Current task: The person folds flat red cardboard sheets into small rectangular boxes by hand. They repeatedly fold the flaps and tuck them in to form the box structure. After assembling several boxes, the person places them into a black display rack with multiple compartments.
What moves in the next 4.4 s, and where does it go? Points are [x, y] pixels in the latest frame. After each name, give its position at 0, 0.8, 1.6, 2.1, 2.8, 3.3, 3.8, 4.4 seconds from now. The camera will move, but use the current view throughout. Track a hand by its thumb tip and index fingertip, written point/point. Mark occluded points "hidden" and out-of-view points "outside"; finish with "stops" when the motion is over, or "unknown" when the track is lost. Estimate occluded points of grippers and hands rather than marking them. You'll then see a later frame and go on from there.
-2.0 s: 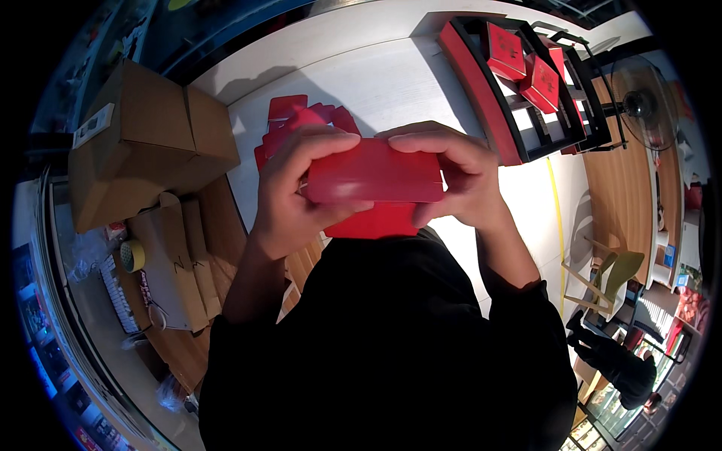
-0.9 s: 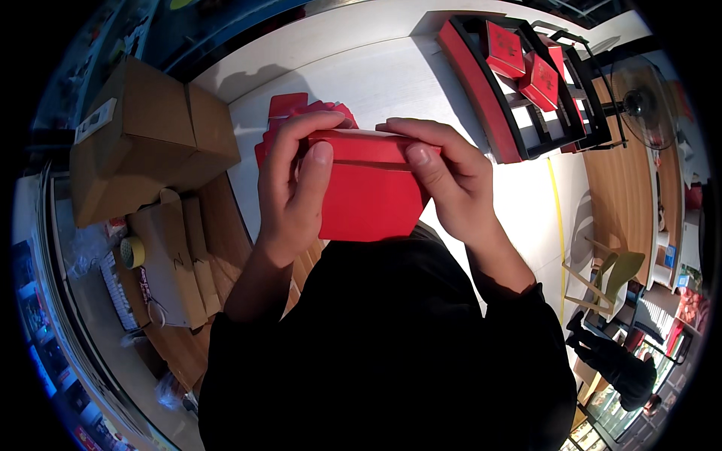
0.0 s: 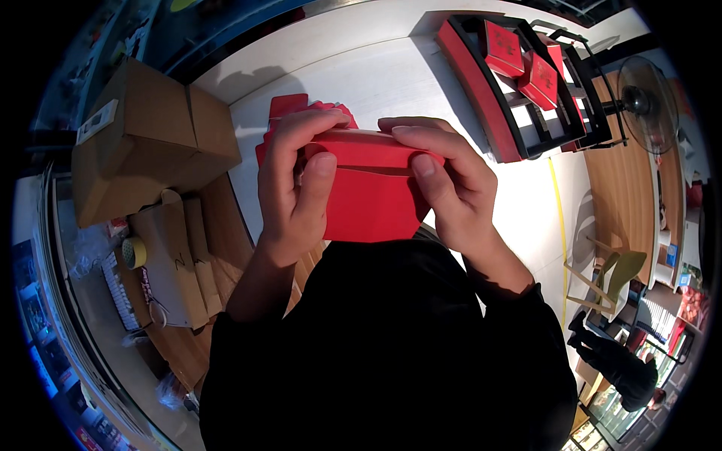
red gift box with gold lettering: [371, 184] [371, 182] [366, 174] [374, 125] [373, 139] [372, 141] [368, 128] [341, 143]
left hand: [324, 155]/[340, 119] [318, 148]/[338, 106] [360, 170]/[334, 97] [381, 168]/[299, 73] [396, 182]/[339, 79] [390, 183]/[336, 86] [384, 162]/[334, 84] [348, 133]/[309, 89]
right hand: [414, 161]/[396, 134] [413, 179]/[393, 137] [395, 202]/[393, 124] [416, 135]/[408, 91] [374, 132]/[379, 70] [381, 135]/[377, 75] [348, 141]/[373, 67] [400, 134]/[402, 87]

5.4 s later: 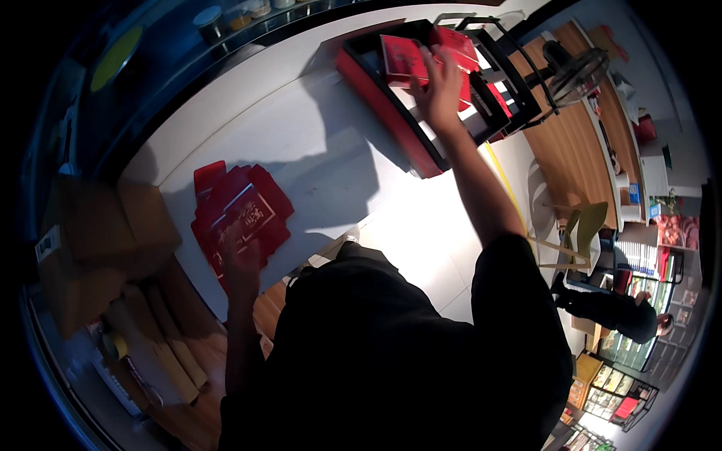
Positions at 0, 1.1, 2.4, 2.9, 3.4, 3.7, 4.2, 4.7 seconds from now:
red gift box with gold lettering: [245, 214] [251, 206] [382, 104] [357, 122] [342, 120] [336, 117] [349, 120] [342, 127]
red gift box with gold lettering: [458, 89] [458, 89] [445, 80] [444, 82] [429, 94] [460, 73] [503, 88] [503, 91]
left hand: [253, 240]/[237, 220] [246, 230]/[228, 215] [382, 107]/[371, 97] [353, 128]/[345, 119] [356, 114]/[333, 112] [358, 112]/[329, 112] [373, 117]/[338, 109] [364, 125]/[331, 120]
right hand: [408, 84]/[414, 54] [303, 186]/[313, 154] [449, 94]/[466, 89] [467, 110]/[471, 73] [434, 89]/[413, 75] [466, 86]/[448, 48] [500, 100]/[513, 77] [502, 107]/[512, 81]

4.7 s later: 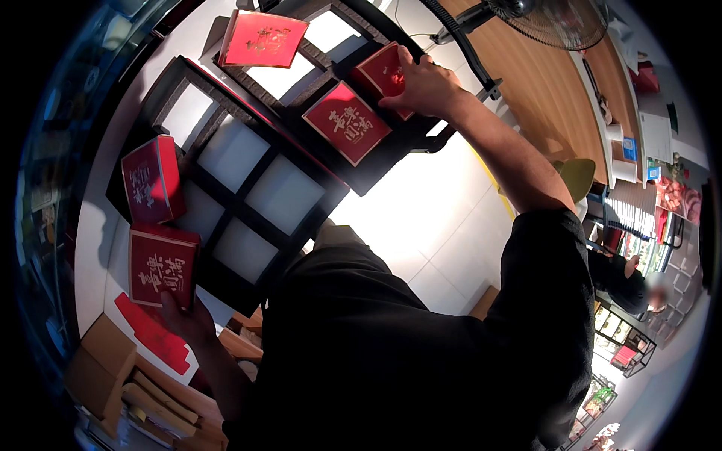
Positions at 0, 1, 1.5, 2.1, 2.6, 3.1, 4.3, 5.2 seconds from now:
right hand: [385, 106]/[407, 48] [386, 102]/[408, 50] [386, 99]/[411, 50] [395, 109]/[399, 55] [417, 106]/[384, 68] [390, 112]/[398, 55] [390, 112]/[405, 49] [387, 118]/[398, 54]

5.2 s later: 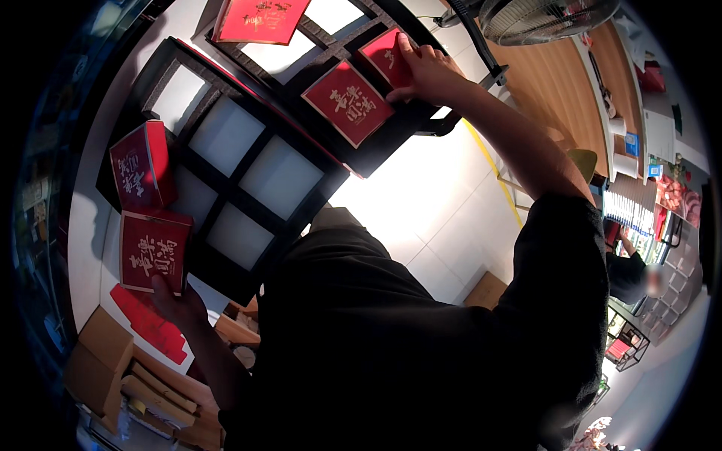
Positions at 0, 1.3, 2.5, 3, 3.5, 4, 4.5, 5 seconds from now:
red gift box with gold lettering: [261, 18] [255, 18] [332, 4] [330, 2] [329, 3] [323, 4] [333, 9] [333, 9]
red gift box with gold lettering: [155, 251] [158, 251] [166, 249] [164, 249] [163, 250] [166, 251] [143, 267] [150, 251]
red gift box with gold lettering: [142, 166] [142, 166] [142, 166] [142, 166] [142, 166] [142, 166] [142, 166] [150, 129]
left hand: [151, 278]/[145, 260] [153, 278]/[151, 260] [167, 274]/[156, 259] [160, 279]/[150, 259] [161, 278]/[152, 260] [167, 277]/[156, 262] [146, 304]/[135, 275] [147, 280]/[139, 261]
right hand: [389, 99]/[402, 33] [287, 48]/outside [325, 20]/outside [322, 20]/outside [321, 25]/outside [303, 21]/outside [211, 68]/[202, 35] [151, 102]/[174, 60]

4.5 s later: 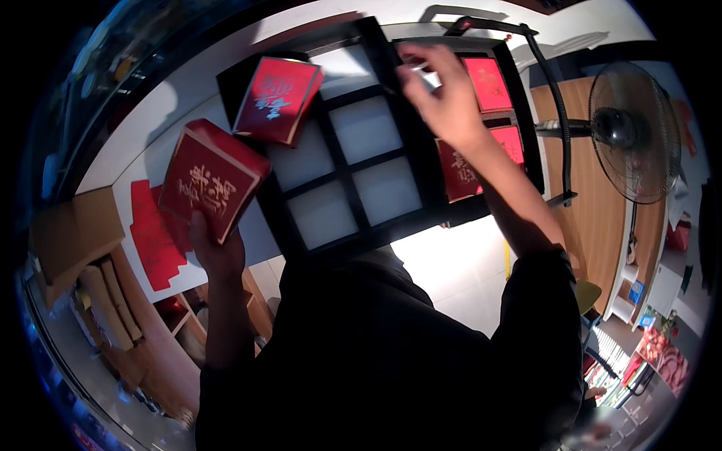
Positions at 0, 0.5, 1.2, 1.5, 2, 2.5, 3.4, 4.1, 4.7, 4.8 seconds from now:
red gift box with gold lettering: [213, 180] [235, 173] [312, 144] [306, 145] [306, 146] [306, 146] [303, 149] [299, 144] stops
red gift box with gold lettering: [276, 100] [311, 73] [477, 106] [478, 113] [476, 114] [472, 113] [479, 81] [436, 82] stops
left hand: [194, 214]/[196, 182] [220, 194]/[211, 172] [318, 168]/[288, 110] [306, 176]/[298, 116] [299, 173]/[297, 116] [303, 177]/[295, 115] [312, 173]/[304, 115] [330, 162]/[303, 109] unknown
right hand: [404, 72]/[412, 40] [336, 53]/[361, 35] [520, 109]/[517, 96] [520, 115]/[517, 102] [513, 116]/[514, 102] [508, 117]/[511, 104] [497, 73]/[496, 56] [413, 90]/[441, 48] stops

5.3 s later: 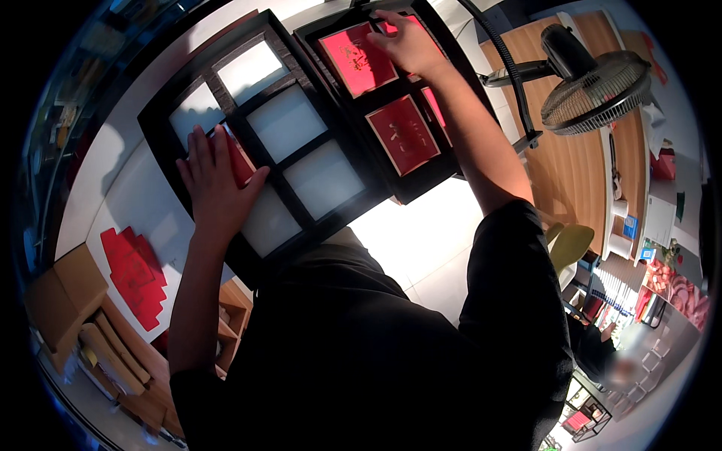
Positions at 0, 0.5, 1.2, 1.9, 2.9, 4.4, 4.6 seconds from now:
red gift box with gold lettering: [358, 59] [360, 38] [267, 182] [354, 50] [350, 46] [354, 49] [355, 50]
right hand: [369, 39]/[380, 14] [344, 54]/outside [284, 255]/[331, 123] [335, 69]/[370, 28] [328, 65]/[362, 30] [379, 80]/[363, 51] [389, 79]/[369, 53]

